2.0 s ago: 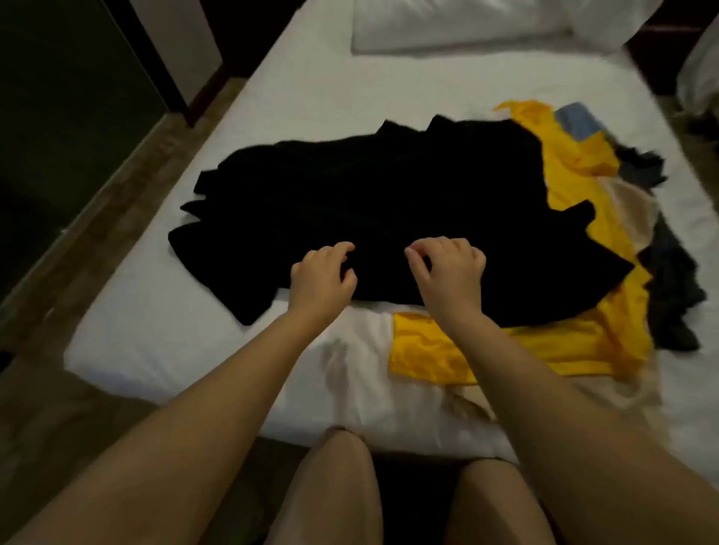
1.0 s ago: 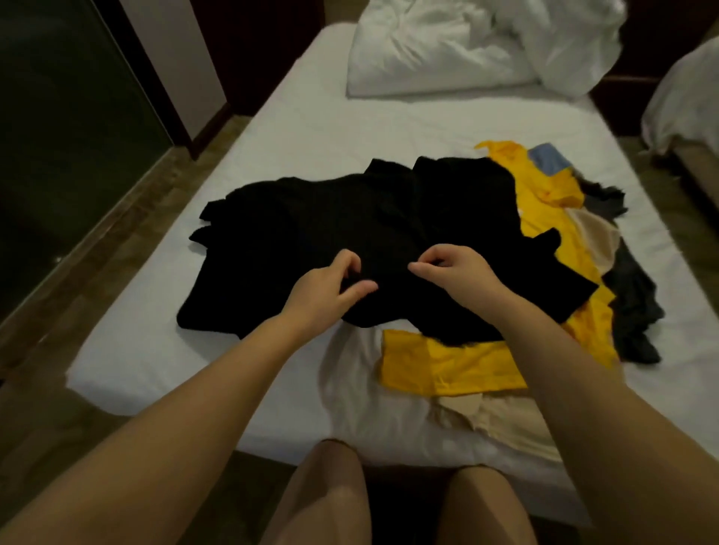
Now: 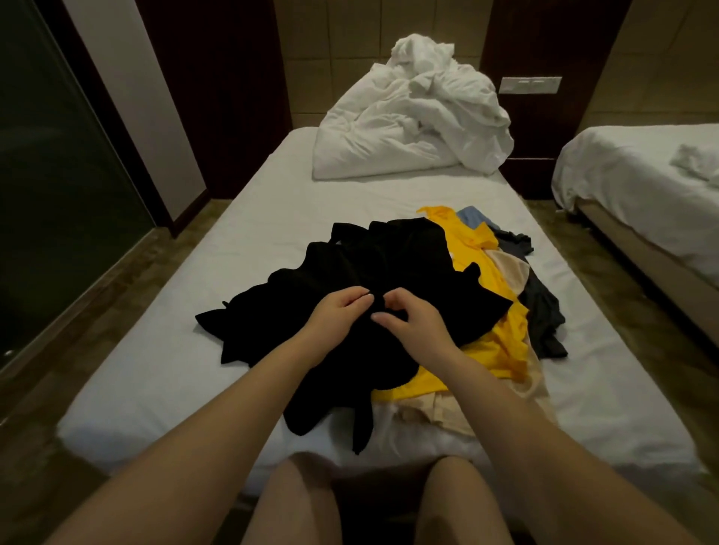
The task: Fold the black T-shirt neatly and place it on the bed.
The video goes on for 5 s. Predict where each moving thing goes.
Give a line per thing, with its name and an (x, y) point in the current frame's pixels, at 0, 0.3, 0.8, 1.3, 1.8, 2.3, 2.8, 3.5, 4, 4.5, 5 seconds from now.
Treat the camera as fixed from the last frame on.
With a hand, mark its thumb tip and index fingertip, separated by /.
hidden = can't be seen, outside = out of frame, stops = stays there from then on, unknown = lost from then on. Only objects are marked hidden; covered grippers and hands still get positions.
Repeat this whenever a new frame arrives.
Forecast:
black smiley T-shirt: (354, 337) (378, 321) (408, 342) (402, 346) (414, 330) (428, 332) (447, 349) (468, 357) (467, 263) (425, 240) (351, 122)
left hand: (372, 296)/(382, 306) (383, 313)/(385, 303) (369, 345)/(362, 326) (293, 354)/(281, 333) (309, 352)/(298, 329) (371, 299)/(374, 306) (422, 266)/(431, 266) (475, 232)/(480, 239) (392, 152)/(413, 131) (295, 67)/(320, 68) unknown
right hand: (371, 312)/(376, 305) (434, 262)/(426, 265) (454, 290)/(461, 283) (312, 367)/(319, 339) (350, 311)/(346, 316) (463, 261)/(461, 268) (432, 272)/(433, 260) (483, 231)/(485, 190) outside outside outside

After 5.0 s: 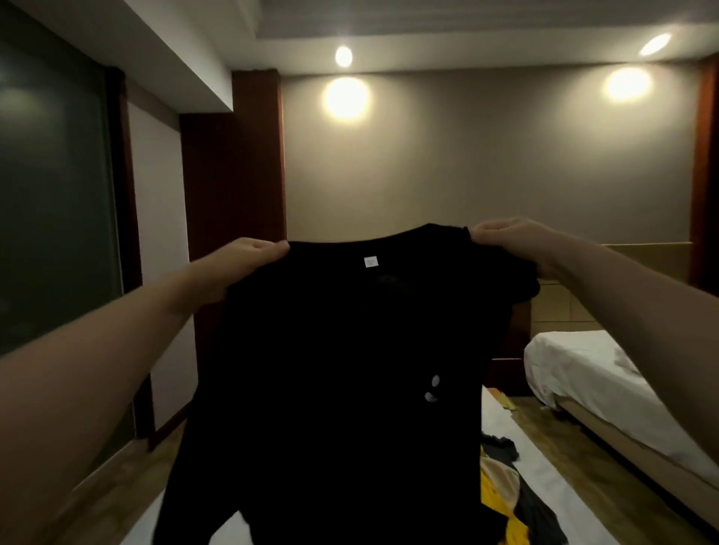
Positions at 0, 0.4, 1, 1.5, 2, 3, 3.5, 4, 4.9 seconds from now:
black smiley T-shirt: (354, 388) (354, 408) (351, 387) (367, 378) (376, 425) (389, 510) (396, 499) (383, 510) (394, 475)
left hand: (296, 249)/(298, 272) (275, 290)/(288, 292) (272, 254)/(289, 273) (290, 272)/(294, 280) (335, 285)/(340, 294) (376, 377)/(381, 381) (390, 383)/(403, 388) (383, 389)/(392, 394) (398, 361)/(393, 352)
right hand: (466, 237)/(463, 245) (458, 293)/(448, 298) (449, 259)/(439, 259) (448, 251)/(447, 259) (420, 291)/(420, 301) (381, 388)/(366, 385) (384, 383)/(385, 368) (380, 397)/(392, 406) (395, 335)/(410, 336)

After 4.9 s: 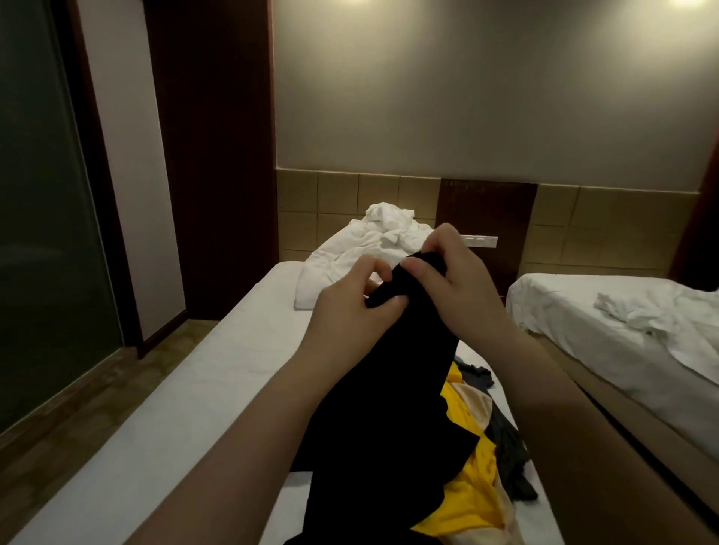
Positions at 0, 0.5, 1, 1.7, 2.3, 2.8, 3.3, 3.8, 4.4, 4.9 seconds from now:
black smiley T-shirt: (388, 410) (415, 310) (434, 291) (453, 347) (457, 359) (457, 382) (467, 384) (473, 399) (452, 407) (449, 408)
left hand: (403, 286)/(398, 276) (402, 203)/(400, 222) (384, 213)/(384, 232) (419, 331)/(402, 346) (363, 326)/(355, 340) (388, 389)/(395, 395) (416, 418)/(422, 417) (383, 402)/(379, 421) (438, 282)/(448, 291) (406, 347)/(403, 362)
right hand: (402, 256)/(420, 258) (417, 120)/(434, 109) (464, 51)/(485, 49) (483, 112)/(501, 113) (496, 173)/(511, 174) (483, 188)/(500, 186) (481, 191)/(497, 191) (511, 203)/(524, 203) (439, 250)/(441, 251) (460, 264)/(448, 237)

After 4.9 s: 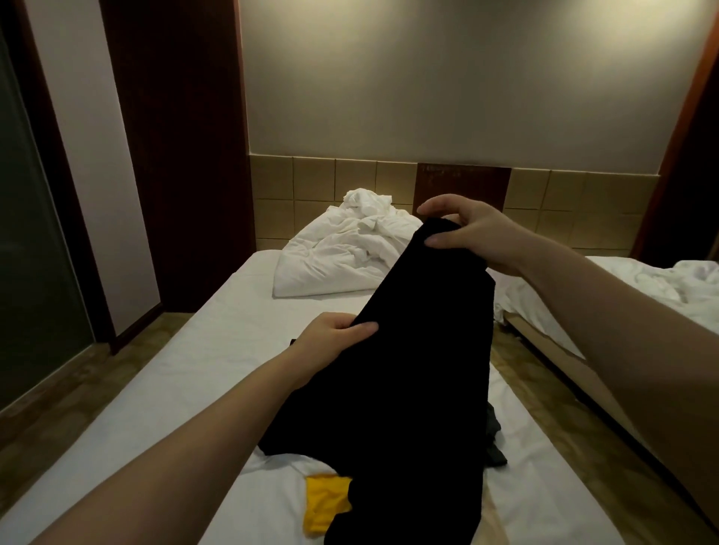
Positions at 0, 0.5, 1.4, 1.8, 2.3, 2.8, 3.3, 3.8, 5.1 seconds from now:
black smiley T-shirt: (416, 382) (387, 319) (354, 359) (372, 366) (336, 391) (347, 384) (361, 385) (375, 378) (355, 296)
left hand: (375, 326)/(373, 341) (334, 185)/(332, 208) (325, 253)/(311, 235) (352, 247)/(367, 249) (352, 265)/(362, 267) (369, 263)/(373, 258) (361, 274)/(358, 273) (361, 281)/(358, 291) (256, 156)/(252, 185)
right hand: (424, 242)/(413, 216) (464, 146)/(467, 150) (392, 207)/(407, 202) (356, 239)/(368, 238) (380, 293)/(390, 291) (365, 260)/(372, 228) (362, 264)/(368, 257) (363, 253)/(381, 235) (455, 181)/(454, 190)

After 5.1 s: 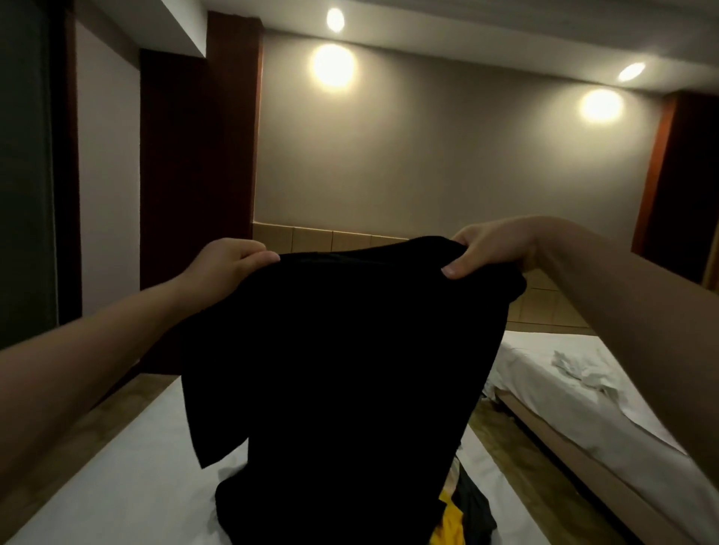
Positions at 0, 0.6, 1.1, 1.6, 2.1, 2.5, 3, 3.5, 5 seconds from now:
black smiley T-shirt: (354, 382) (334, 390) (323, 284) (334, 359) (331, 429) (329, 400) (350, 234) (325, 384) outside
left hand: (275, 252)/(269, 276) (264, 272)/(256, 275) (265, 208)/(274, 212) (232, 242)/(243, 256) (242, 310)/(245, 323) (263, 312)/(262, 314) (292, 144)/(291, 150) (250, 328)/(251, 327) outside
right hand: (444, 289)/(443, 290) (432, 235)/(417, 226) (422, 195)/(402, 178) (450, 249)/(425, 225) (434, 319)/(431, 328) (399, 321)/(401, 317) (420, 156)/(416, 152) (395, 336)/(399, 329) outside

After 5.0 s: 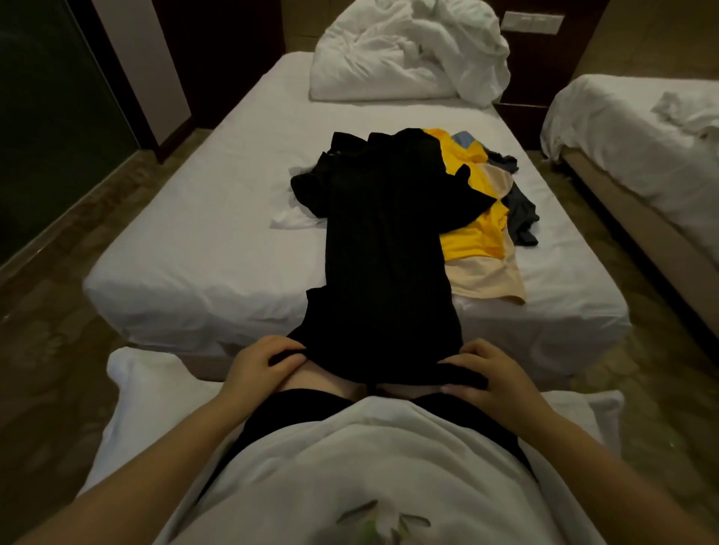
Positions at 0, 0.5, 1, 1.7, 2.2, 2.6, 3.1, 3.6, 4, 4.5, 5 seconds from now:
black smiley T-shirt: (384, 281) (382, 284) (390, 282) (391, 283) (392, 306) (390, 312) (391, 239) (379, 247) (378, 252) (379, 253) (378, 263)
left hand: (307, 356)/(314, 352) (281, 333)/(281, 340) (349, 309)/(356, 249) (346, 367)/(354, 352) (340, 386)/(345, 377) (348, 381)/(373, 365) (334, 256)/(357, 248) (333, 220)/(344, 215) (336, 203)/(347, 217) (343, 199)/(355, 202) (329, 195)/(346, 203)
right hand: (436, 391)/(434, 365) (370, 322)/(367, 317) (318, 376)/(329, 330) (434, 387)/(425, 363) (451, 393)/(447, 391) (488, 391)/(477, 379) (439, 205)/(441, 186) (398, 188)/(397, 178) (396, 199)/(407, 183) (415, 192)/(415, 185) (409, 200)/(420, 184)

